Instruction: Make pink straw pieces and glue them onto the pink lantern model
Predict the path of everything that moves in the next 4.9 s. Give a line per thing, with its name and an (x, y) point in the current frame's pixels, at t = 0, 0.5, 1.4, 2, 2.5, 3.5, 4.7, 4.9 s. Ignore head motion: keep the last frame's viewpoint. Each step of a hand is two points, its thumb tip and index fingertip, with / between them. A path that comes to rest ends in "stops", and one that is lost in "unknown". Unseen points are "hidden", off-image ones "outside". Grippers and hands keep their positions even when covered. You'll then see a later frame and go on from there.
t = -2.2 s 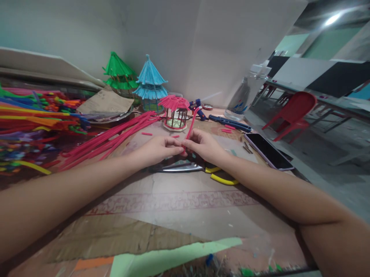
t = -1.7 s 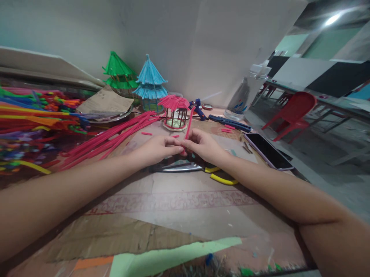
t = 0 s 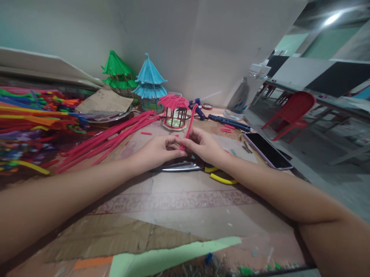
long pink straw: (190, 127) (191, 127) (191, 127) (190, 124) (183, 116) (182, 117) (187, 120) (188, 120)
scissors with yellow and red handles: (202, 168) (202, 168) (202, 168) (202, 168) (201, 165) (219, 145) (218, 150) (218, 151)
left hand: (187, 154)/(187, 150) (188, 155)/(188, 150) (188, 156)/(186, 156) (186, 149)/(184, 158) (182, 141)/(182, 148) (184, 142)/(183, 148) (187, 148)/(186, 153) (187, 148)/(186, 154)
right hand: (180, 141)/(184, 142) (179, 140)/(183, 140) (182, 140)/(185, 142) (194, 145)/(193, 143) (217, 169)/(196, 158) (216, 156)/(214, 148) (216, 163)/(214, 157) (216, 163)/(214, 157)

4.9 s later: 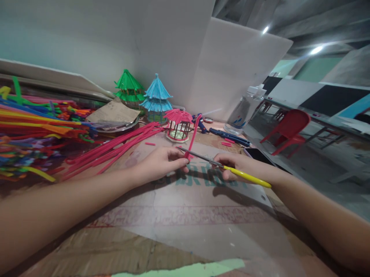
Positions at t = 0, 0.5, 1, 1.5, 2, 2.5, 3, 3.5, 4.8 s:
long pink straw: (194, 136) (194, 137) (194, 136) (195, 136) (186, 144) (186, 144) (186, 144) (186, 144) (192, 146)
scissors with yellow and red handles: (220, 165) (220, 165) (221, 165) (221, 166) (222, 158) (217, 164) (214, 167) stops
left hand: (190, 161)/(189, 167) (190, 162)/(188, 168) (190, 162)/(188, 168) (191, 162)/(189, 168) (189, 158)/(186, 166) (181, 152)/(185, 149) (179, 144)/(179, 149) (181, 148)/(182, 151) (185, 159)/(183, 161)
right hand: (218, 178)/(216, 171) (218, 178)/(216, 171) (218, 178)/(216, 171) (217, 178)/(218, 173) (216, 170)/(216, 167) (216, 176)/(216, 166) (216, 169)/(208, 163) (193, 146)/(192, 147) (200, 143)/(196, 145)

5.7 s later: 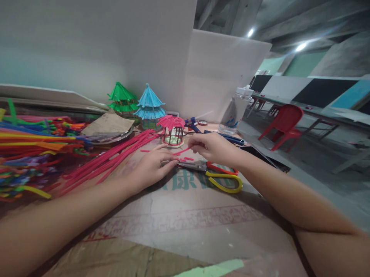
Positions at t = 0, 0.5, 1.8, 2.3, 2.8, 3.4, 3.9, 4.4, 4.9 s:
right hand: (196, 147)/(189, 149) (191, 147)/(187, 148) (186, 149)/(186, 149) (181, 149)/(183, 151) (179, 152)/(179, 152) (177, 155)/(180, 155) stops

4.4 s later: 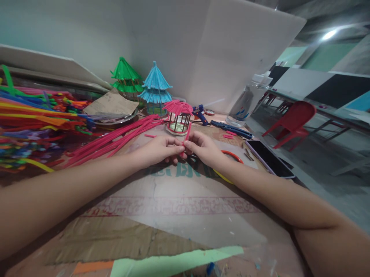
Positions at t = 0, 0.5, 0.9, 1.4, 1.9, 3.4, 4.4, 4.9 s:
long pink straw: (188, 135) (188, 135) (183, 141) (183, 141) (187, 136) stops
left hand: (188, 149)/(186, 153) (189, 150)/(185, 155) (183, 154)/(181, 158) (183, 156)/(181, 159) (185, 150)/(185, 155) (189, 151)/(187, 157) stops
right hand: (183, 142)/(186, 144) (183, 143)/(185, 144) (183, 149)/(186, 151) (182, 151)/(184, 152) (183, 145)/(187, 148) (184, 145)/(186, 144) stops

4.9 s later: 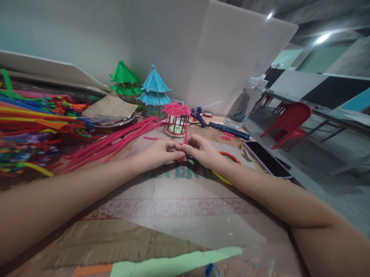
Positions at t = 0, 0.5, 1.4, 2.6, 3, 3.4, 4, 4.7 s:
scissors with yellow and red handles: (212, 163) (212, 163) (212, 163) (207, 159) (221, 145) (219, 155) stops
right hand: (181, 146)/(184, 148) (182, 146)/(185, 147) (182, 146)/(185, 147) (217, 166)/(205, 157) (221, 154)/(215, 141) (218, 170)/(212, 156) (220, 169)/(215, 160) (220, 169)/(214, 160)

